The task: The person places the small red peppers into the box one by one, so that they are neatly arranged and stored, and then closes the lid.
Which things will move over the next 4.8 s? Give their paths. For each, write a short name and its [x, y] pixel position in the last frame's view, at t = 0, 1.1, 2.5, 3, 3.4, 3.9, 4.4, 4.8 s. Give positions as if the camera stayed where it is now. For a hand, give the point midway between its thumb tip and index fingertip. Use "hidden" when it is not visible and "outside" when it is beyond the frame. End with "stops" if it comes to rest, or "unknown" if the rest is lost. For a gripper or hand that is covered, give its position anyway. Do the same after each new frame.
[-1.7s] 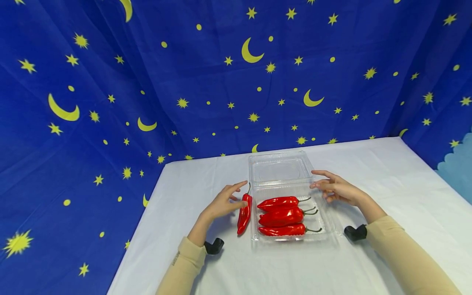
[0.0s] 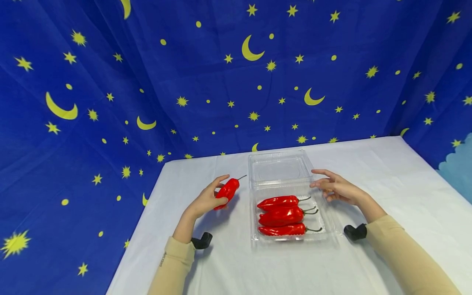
small red pepper: [227, 193] [261, 172] [277, 199] stops
clear plastic box lid: [279, 167] [279, 167] [279, 167] [279, 167] [280, 167] [282, 153] [287, 174] [290, 194]
left hand: [227, 188] [262, 171] [270, 178] [245, 179] [251, 187] [249, 184] [249, 189] [249, 190]

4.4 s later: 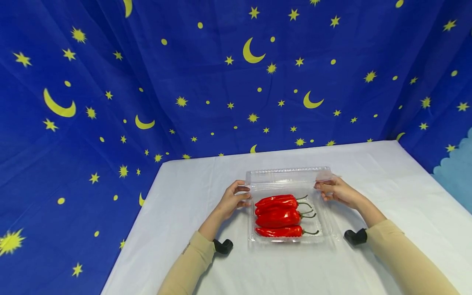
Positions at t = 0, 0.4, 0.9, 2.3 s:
clear plastic box lid: [286, 175] [289, 196] [288, 209] [281, 212]
left hand: [248, 190] [247, 191] [248, 195] [243, 219]
right hand: [316, 185] [317, 186] [319, 192] [322, 223]

